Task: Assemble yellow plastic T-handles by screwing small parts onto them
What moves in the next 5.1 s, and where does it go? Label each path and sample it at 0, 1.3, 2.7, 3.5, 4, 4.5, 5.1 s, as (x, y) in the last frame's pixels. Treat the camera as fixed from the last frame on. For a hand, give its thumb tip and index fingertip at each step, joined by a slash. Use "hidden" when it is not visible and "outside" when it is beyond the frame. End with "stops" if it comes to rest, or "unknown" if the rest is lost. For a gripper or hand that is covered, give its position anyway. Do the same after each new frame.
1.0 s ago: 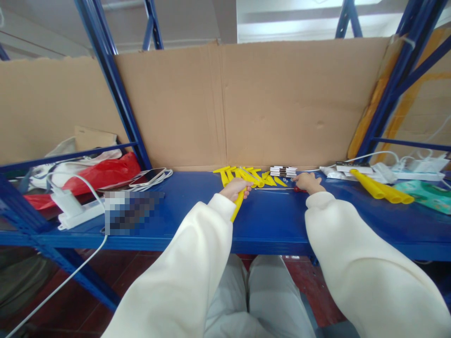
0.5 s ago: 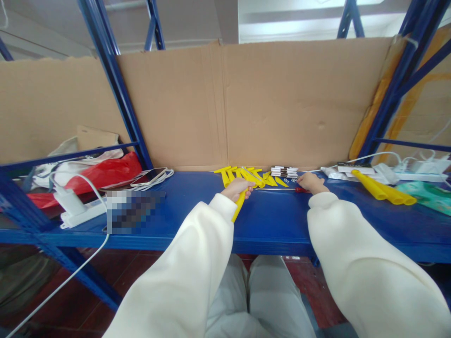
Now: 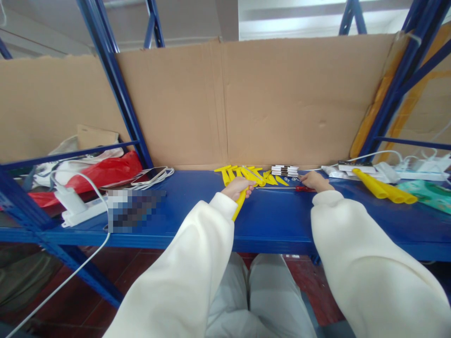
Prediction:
left hand: (256, 184)/(253, 182) (255, 184)/(253, 181) (256, 184)/(256, 183) (255, 181)/(255, 180) (257, 183)/(256, 181) (256, 181)/(254, 178) (245, 181)/(246, 179)
right hand: (298, 178)/(297, 180) (260, 180)/(260, 183) (257, 178)/(260, 182) (253, 176)/(257, 175) (253, 178)/(260, 179) (256, 171)/(261, 175) (299, 193)/(304, 191)

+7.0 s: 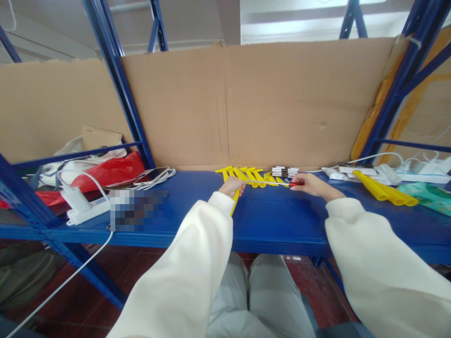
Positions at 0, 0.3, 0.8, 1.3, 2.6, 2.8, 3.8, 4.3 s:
right hand: (286, 188)/(293, 186) (287, 190)/(293, 191) (287, 190)/(294, 196) (286, 191)/(296, 197) (286, 193)/(295, 189) (284, 190)/(295, 189) (295, 182)/(294, 181) (290, 186)/(294, 186)

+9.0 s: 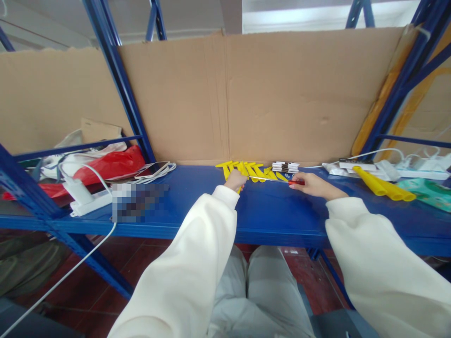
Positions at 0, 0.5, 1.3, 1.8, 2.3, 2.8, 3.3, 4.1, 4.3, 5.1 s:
left hand: (245, 180)/(249, 180) (246, 180)/(249, 180) (245, 180)/(249, 179) (247, 180)/(249, 179) (246, 180)/(249, 180) (240, 167)/(240, 158) (247, 182)/(256, 171) (247, 185)/(255, 175) stops

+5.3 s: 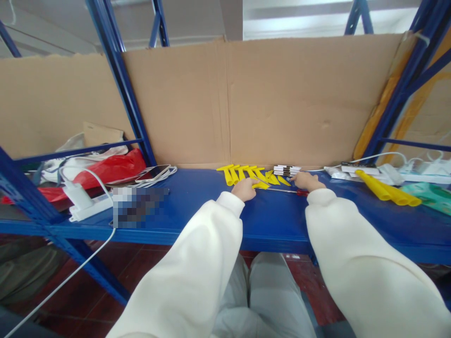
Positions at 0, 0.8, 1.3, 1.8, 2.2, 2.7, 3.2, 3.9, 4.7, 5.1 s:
wide yellow plastic T-handle: (259, 184) (260, 183) (261, 184) (261, 185) (261, 184) (259, 181) (261, 179) (249, 190) stops
left hand: (251, 190)/(260, 182) (252, 189)/(259, 180) (252, 188)/(260, 179) (252, 188)/(261, 179) (252, 188)/(260, 179) (252, 185)/(257, 174) (251, 190)/(263, 179) (256, 182)/(250, 163) (262, 186)/(256, 167) (262, 186)/(256, 167)
right hand: (290, 182)/(287, 181) (286, 185)/(289, 185) (264, 177)/(265, 179) (262, 181)/(264, 184) (260, 179)/(261, 177) (260, 181)/(264, 181) (262, 180)/(268, 182) (302, 179)/(298, 177) (298, 181)/(296, 182) (294, 181)/(295, 184)

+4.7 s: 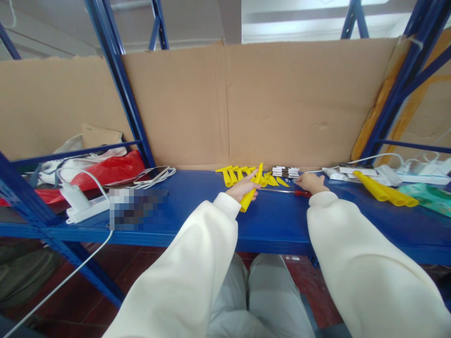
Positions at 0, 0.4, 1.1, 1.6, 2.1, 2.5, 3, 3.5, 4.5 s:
red-handled screwdriver: (292, 192) (292, 192) (292, 192) (292, 192) (292, 192) (292, 192) (292, 192) (289, 192) (293, 180)
right hand: (297, 182)/(295, 184) (293, 182)/(294, 185) (295, 180)/(292, 181) (261, 172)/(265, 175) (260, 174)/(266, 176) (261, 173)/(267, 173) (285, 189)/(291, 186) (293, 198)/(299, 195) (296, 186)/(300, 185)

